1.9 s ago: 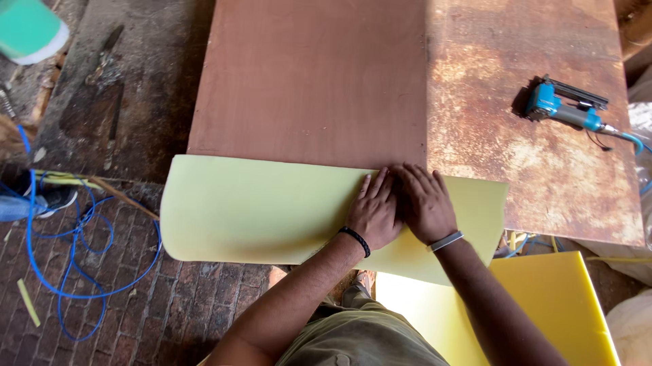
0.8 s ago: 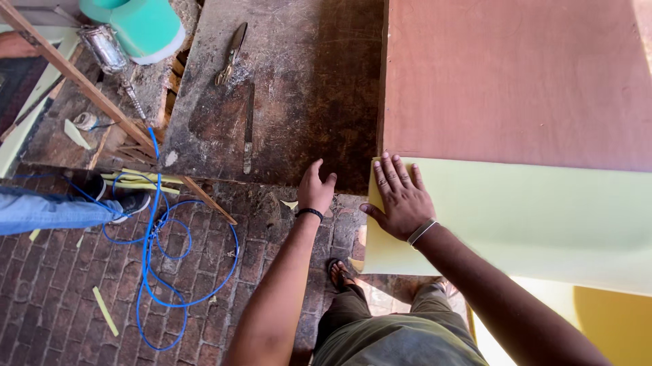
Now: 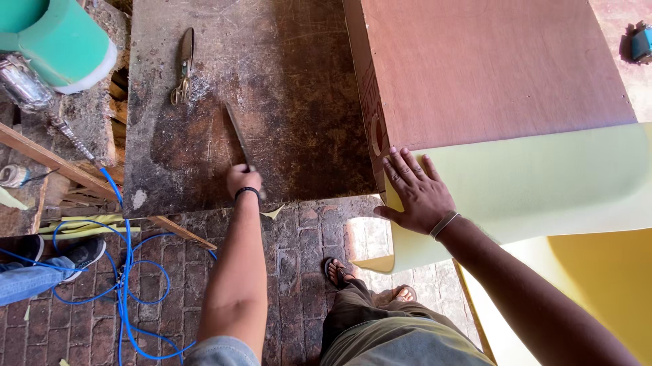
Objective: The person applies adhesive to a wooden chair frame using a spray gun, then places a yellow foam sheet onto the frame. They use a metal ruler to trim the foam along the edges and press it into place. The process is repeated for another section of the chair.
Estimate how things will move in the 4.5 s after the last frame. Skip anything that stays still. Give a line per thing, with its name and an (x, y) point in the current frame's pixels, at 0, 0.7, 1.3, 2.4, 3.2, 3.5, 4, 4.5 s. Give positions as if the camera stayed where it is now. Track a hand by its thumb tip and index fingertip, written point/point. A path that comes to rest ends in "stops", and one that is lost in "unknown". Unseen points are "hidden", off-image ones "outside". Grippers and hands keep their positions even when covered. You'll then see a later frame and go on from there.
small yellow foam sheet: (520, 193) (531, 192) (540, 203) (535, 183) (530, 197) (514, 198) (515, 200) (531, 194)
flat metal ruler blade: (238, 140) (420, 147) (421, 166) (448, 186) (570, 196) (567, 188) (525, 122) (521, 118)
left hand: (258, 173)/(253, 165) (377, 171)/(377, 167) (385, 174)/(385, 180) (381, 217)/(367, 215) (373, 229)/(351, 231) (370, 238)/(343, 245) (472, 185)/(414, 209) (475, 186)/(414, 207)
right hand: (376, 207)/(387, 156) (449, 168)/(446, 160) (430, 160)/(429, 161) (474, 169)/(465, 161) (581, 175)/(550, 173) (574, 166)/(549, 169) (573, 138)/(567, 140) (574, 140)/(570, 143)

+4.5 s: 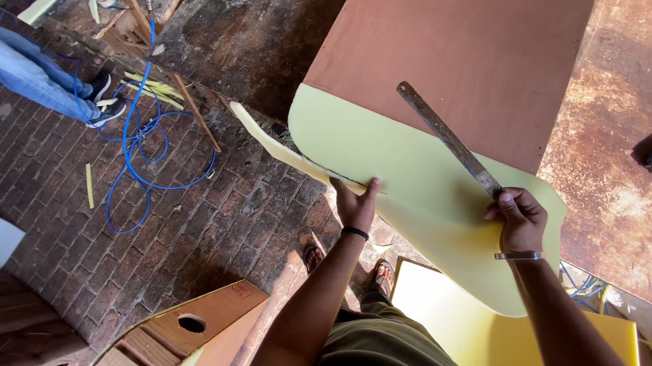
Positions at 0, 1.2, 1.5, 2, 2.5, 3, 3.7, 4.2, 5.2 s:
small yellow foam sheet: (428, 219) (431, 236) (438, 240) (439, 242) (444, 256) (457, 263) (476, 276) (471, 282) (488, 285)
flat metal ruler blade: (450, 140) (435, 195) (441, 186) (420, 187) (447, 214) (473, 221) (471, 222) (492, 229) (568, 195)
left hand: (378, 179)/(328, 173) (365, 197)/(352, 176) (360, 200)/(354, 197) (359, 202)/(352, 198) (356, 201)/(349, 195) (408, 218)/(403, 205) (417, 223)/(422, 219) (415, 225)/(423, 222) (429, 241)/(437, 237)
right hand: (502, 195)/(497, 197) (511, 203)/(517, 198) (511, 193)/(518, 188) (479, 184)/(480, 184) (470, 208)/(471, 202) (509, 220)/(506, 213) (507, 221)/(516, 221) (529, 221)/(522, 215) (638, 189)/(639, 182)

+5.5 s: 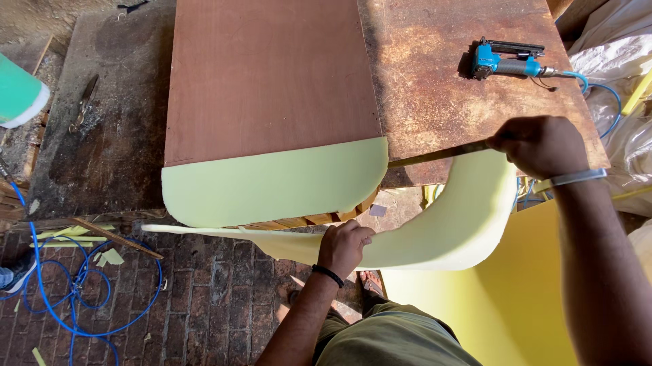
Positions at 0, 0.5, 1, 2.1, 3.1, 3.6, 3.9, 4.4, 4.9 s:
small yellow foam sheet: (428, 239) (425, 261) (484, 259) (496, 257) stops
flat metal ruler blade: (440, 155) (502, 125) (414, 194) (360, 200) (354, 195) (355, 190) (341, 198) (400, 182) (375, 169)
left hand: (368, 239)/(370, 236) (377, 260)/(379, 259) (407, 266)/(410, 260) (354, 203)/(355, 205) (348, 203)/(350, 205) (343, 207)/(345, 209) (342, 211)/(343, 212) (360, 226)/(356, 225) (385, 170)/(368, 139)
right hand: (491, 142)/(495, 142) (564, 162)/(559, 165) (428, 249)/(424, 252) (406, 182)/(403, 176) (374, 214)/(373, 210) (346, 215)/(343, 213) (346, 219)/(342, 216) (383, 226)/(380, 228) (384, 196)/(374, 204)

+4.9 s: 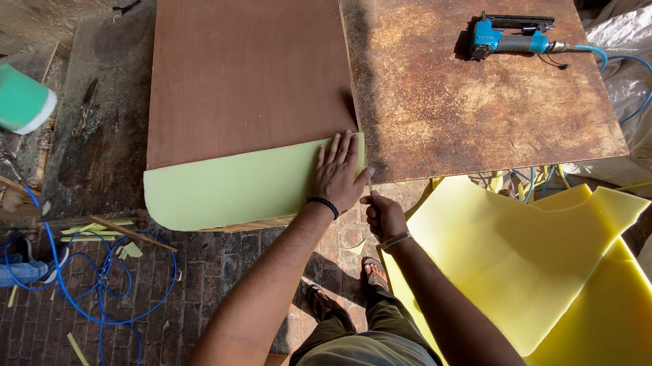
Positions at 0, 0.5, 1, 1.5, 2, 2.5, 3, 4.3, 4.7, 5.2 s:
flat metal ruler blade: (365, 163) (364, 162) (362, 173) (361, 180) (358, 202) (438, 168) (375, 155) (94, 186) (95, 177) (95, 177)
left hand: (372, 164)/(353, 131) (363, 167)/(353, 137) (354, 166)/(350, 139) (349, 164)/(346, 132) (343, 162)/(343, 127) (363, 187)/(358, 145) (353, 208)/(342, 175) (109, 213)/(112, 210) (100, 199)/(103, 197) (128, 193)/(127, 183)
right hand: (375, 191)/(364, 200) (371, 198)/(362, 209) (364, 208)/(355, 220) (357, 217)/(349, 228) (355, 239)/(347, 252) (411, 218)/(402, 228) (376, 218)/(371, 230) (141, 222)/(141, 226) (130, 194)/(130, 196) (174, 231)/(177, 228)

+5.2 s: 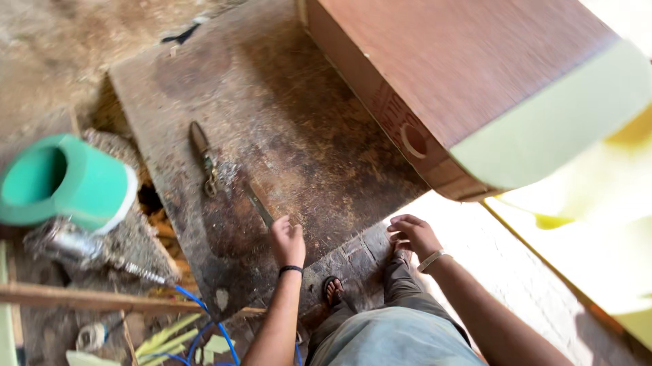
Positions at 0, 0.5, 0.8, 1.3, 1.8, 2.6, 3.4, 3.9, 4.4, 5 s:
wooden chair arm frame with plywood sides: (474, 76) (474, 76) (474, 76) (474, 76) (474, 76) (474, 76) (474, 76) outside outside outside
left hand: (297, 222)/(286, 215) (419, 206)/(410, 186) (428, 162)/(408, 147) (396, 150)/(395, 145) (431, 104)/(409, 92) outside outside outside outside outside
right hand: (396, 222)/(391, 221) (478, 251)/(482, 248) (529, 203)/(525, 199) (586, 149)/(565, 142) (612, 121)/(571, 117) (553, 283)/(516, 247) outside outside outside outside

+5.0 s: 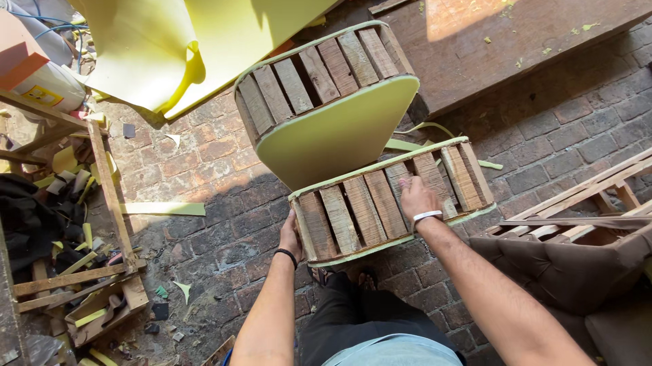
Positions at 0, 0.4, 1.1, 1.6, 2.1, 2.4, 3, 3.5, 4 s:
wooden chair arm frame with plywood sides: (387, 208) (384, 193) (369, 177) (369, 175) (370, 179) (368, 179) (364, 176) (362, 172) (383, 131)
left hand: (292, 203)/(310, 203) (293, 201)/(291, 205) (355, 201)/(317, 173) (359, 169)/(309, 156) (365, 168)/(323, 149) (364, 169)/(323, 148) (355, 168)/(321, 143) (347, 205)/(327, 178) (237, 242)/(235, 235)
right hand: (402, 177)/(413, 180) (391, 166)/(404, 172) (377, 172)/(367, 151) (373, 166)/(369, 153) (392, 150)/(407, 103) (390, 153)/(398, 123) (387, 149)/(397, 120) (386, 144)/(371, 123) (270, 222)/(260, 214)

